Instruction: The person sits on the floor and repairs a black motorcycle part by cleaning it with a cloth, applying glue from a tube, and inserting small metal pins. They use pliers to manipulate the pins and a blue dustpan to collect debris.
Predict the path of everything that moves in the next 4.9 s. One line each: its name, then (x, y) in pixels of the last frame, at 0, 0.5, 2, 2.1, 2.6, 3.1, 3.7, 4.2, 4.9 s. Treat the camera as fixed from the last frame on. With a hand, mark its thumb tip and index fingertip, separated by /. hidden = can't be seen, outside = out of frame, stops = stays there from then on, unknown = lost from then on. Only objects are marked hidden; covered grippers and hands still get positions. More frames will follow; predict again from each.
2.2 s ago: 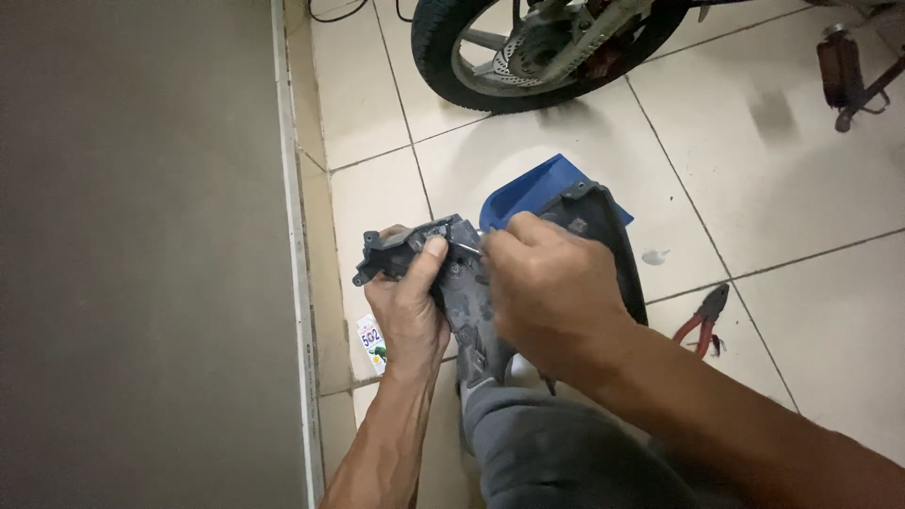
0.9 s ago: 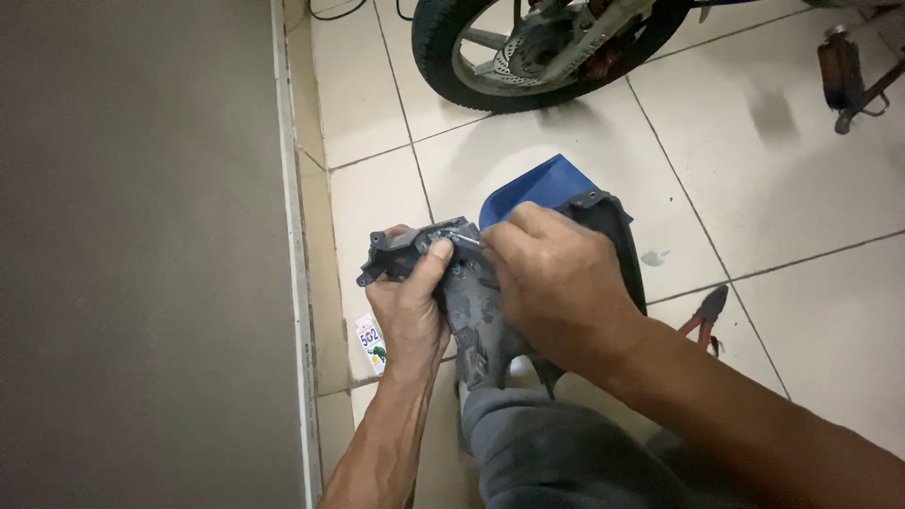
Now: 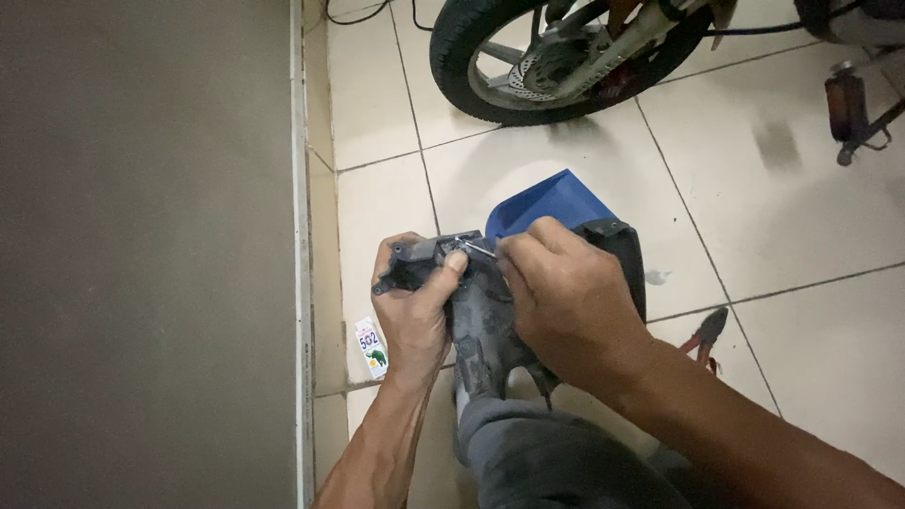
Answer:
black plastic motorcycle fairing: (489, 308) (489, 306) (565, 267) (562, 265) (537, 264) (530, 267) (534, 271) (538, 277) (532, 279)
small metal hex key: (478, 249) (485, 229) (613, 404) stops
small white glue bottle: (658, 277) (658, 277) (664, 295) (660, 290) (689, 227) (568, 205) (563, 215) (561, 218) (583, 212)
left hand: (457, 260)/(428, 251) (447, 253)/(421, 245) (553, 211)/(535, 202) (551, 211)/(536, 202) (520, 207)/(507, 199) (516, 205)/(509, 204) (519, 209)/(514, 211) (526, 213)/(527, 214) (520, 216)/(518, 217)
right hand: (506, 258)/(509, 270) (516, 244)/(509, 228) (656, 291)/(679, 276) (659, 284)/(672, 275) (677, 227)/(684, 213) (603, 195)/(589, 189) (594, 203)/(598, 211) (586, 208)/(589, 212) (600, 209)/(594, 196)

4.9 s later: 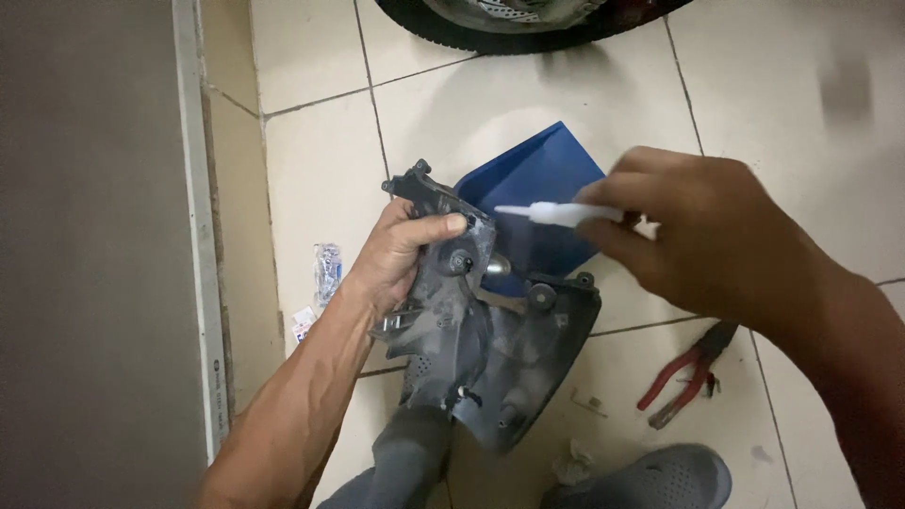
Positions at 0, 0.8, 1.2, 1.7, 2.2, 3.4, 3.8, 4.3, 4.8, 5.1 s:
black plastic motorcycle fairing: (478, 320) (477, 319) (480, 319) (494, 306) (507, 294) (512, 294) (473, 262) (487, 243) (496, 230) (512, 223)
small white glue bottle: (563, 213) (615, 287) (624, 320) (619, 315) hidden hidden hidden hidden hidden hidden
left hand: (465, 223)/(465, 222) (466, 229)/(454, 217) (461, 228)/(455, 214) (471, 229)/(473, 230) (475, 231)/(469, 237) (462, 227)/(454, 226) (422, 194)/(424, 201) (423, 180)/(428, 183) (430, 174)/(430, 180) (437, 177)/(442, 179)
right hand: (582, 232)/(576, 208) (597, 292)/(614, 275) (612, 327)/(621, 312) (612, 322)/(622, 308) (610, 317)/(615, 305) (661, 319)/(656, 302) (564, 365)/(558, 272) (540, 301)/(543, 250) (559, 273)/(570, 228) (585, 258)/(590, 207)

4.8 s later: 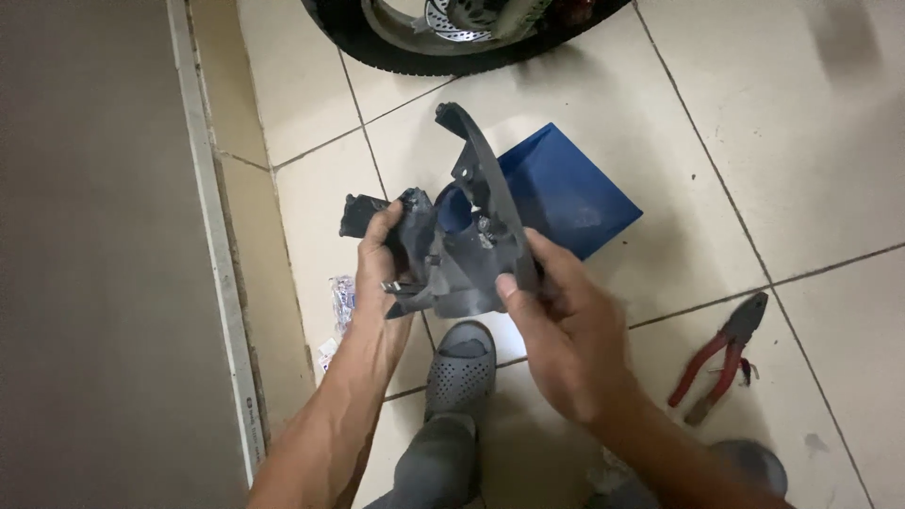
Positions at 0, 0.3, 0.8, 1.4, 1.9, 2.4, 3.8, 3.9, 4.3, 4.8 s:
black plastic motorcycle fairing: (460, 247) (469, 239) (483, 234) (500, 233) (524, 238) (526, 249) (477, 208) (484, 210) (515, 217) (502, 211)
left hand: (399, 203)/(401, 209) (406, 206)/(412, 206) (412, 211)/(427, 218) (328, 228)/(413, 223) (413, 272)/(434, 281) (451, 305)/(462, 294) (442, 288)/(434, 291) (446, 296)/(438, 299) (476, 306)/(473, 308) (464, 304)/(434, 328)
right hand: (505, 282)/(520, 237) (519, 266)/(523, 216) (544, 244)/(540, 213) (585, 230)/(565, 219) (615, 197)/(611, 233) (607, 173)/(605, 208) (574, 311)/(564, 309) (583, 307)/(581, 304) (480, 254)/(468, 242) (505, 263)/(487, 248)

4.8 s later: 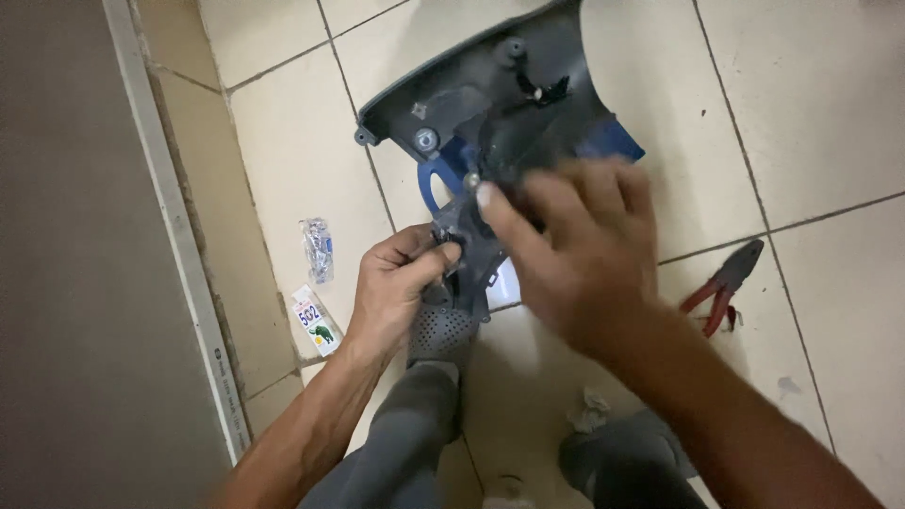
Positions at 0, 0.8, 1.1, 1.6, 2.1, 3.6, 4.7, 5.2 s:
black plastic motorcycle fairing: (502, 141) (502, 134) (462, 118) (337, 91) (406, 87) (367, 86) (389, 88) (398, 92)
left hand: (454, 251)/(421, 278) (462, 245)/(442, 276) (430, 238)/(416, 246) (349, 206)/(342, 221) (400, 185)/(391, 201) (363, 198)/(358, 209) (371, 208)/(350, 233) (369, 204)/(366, 221)
right hand: (505, 204)/(487, 185) (500, 262)/(466, 228) (509, 285)/(495, 258) (542, 186)/(541, 188) (581, 172)/(618, 180) (572, 193)/(602, 209) (660, 254)/(640, 227) (684, 209)/(679, 198)

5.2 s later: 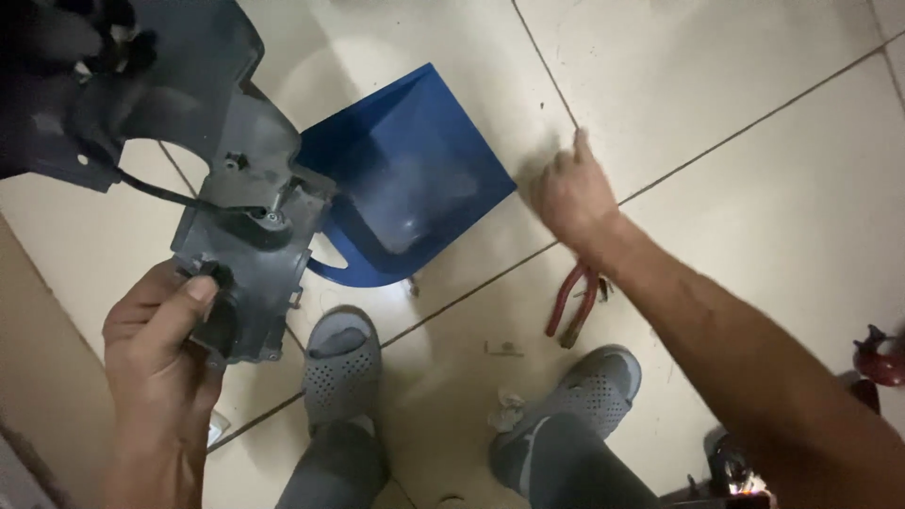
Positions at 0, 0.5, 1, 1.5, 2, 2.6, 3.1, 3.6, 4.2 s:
black plastic motorcycle fairing: (205, 124) (186, 121) (189, 123) (184, 130) (182, 123) (196, 122) (209, 126) (209, 123) (224, 118)
left hand: (202, 280)/(203, 305) (194, 284)/(184, 326) (202, 284)/(196, 313) (213, 290)/(204, 293) (215, 279)/(209, 280) (226, 276)/(222, 262) (233, 278)/(228, 270) (232, 278)/(229, 267) (244, 273)/(239, 282)
right hand: (549, 199)/(542, 188) (575, 213)/(577, 200) (571, 195)/(566, 190) (549, 176)/(546, 167) (397, 242)/(359, 206) (376, 235)/(379, 231) (382, 238)/(385, 231) (376, 243)/(392, 247) (385, 228)/(380, 237)

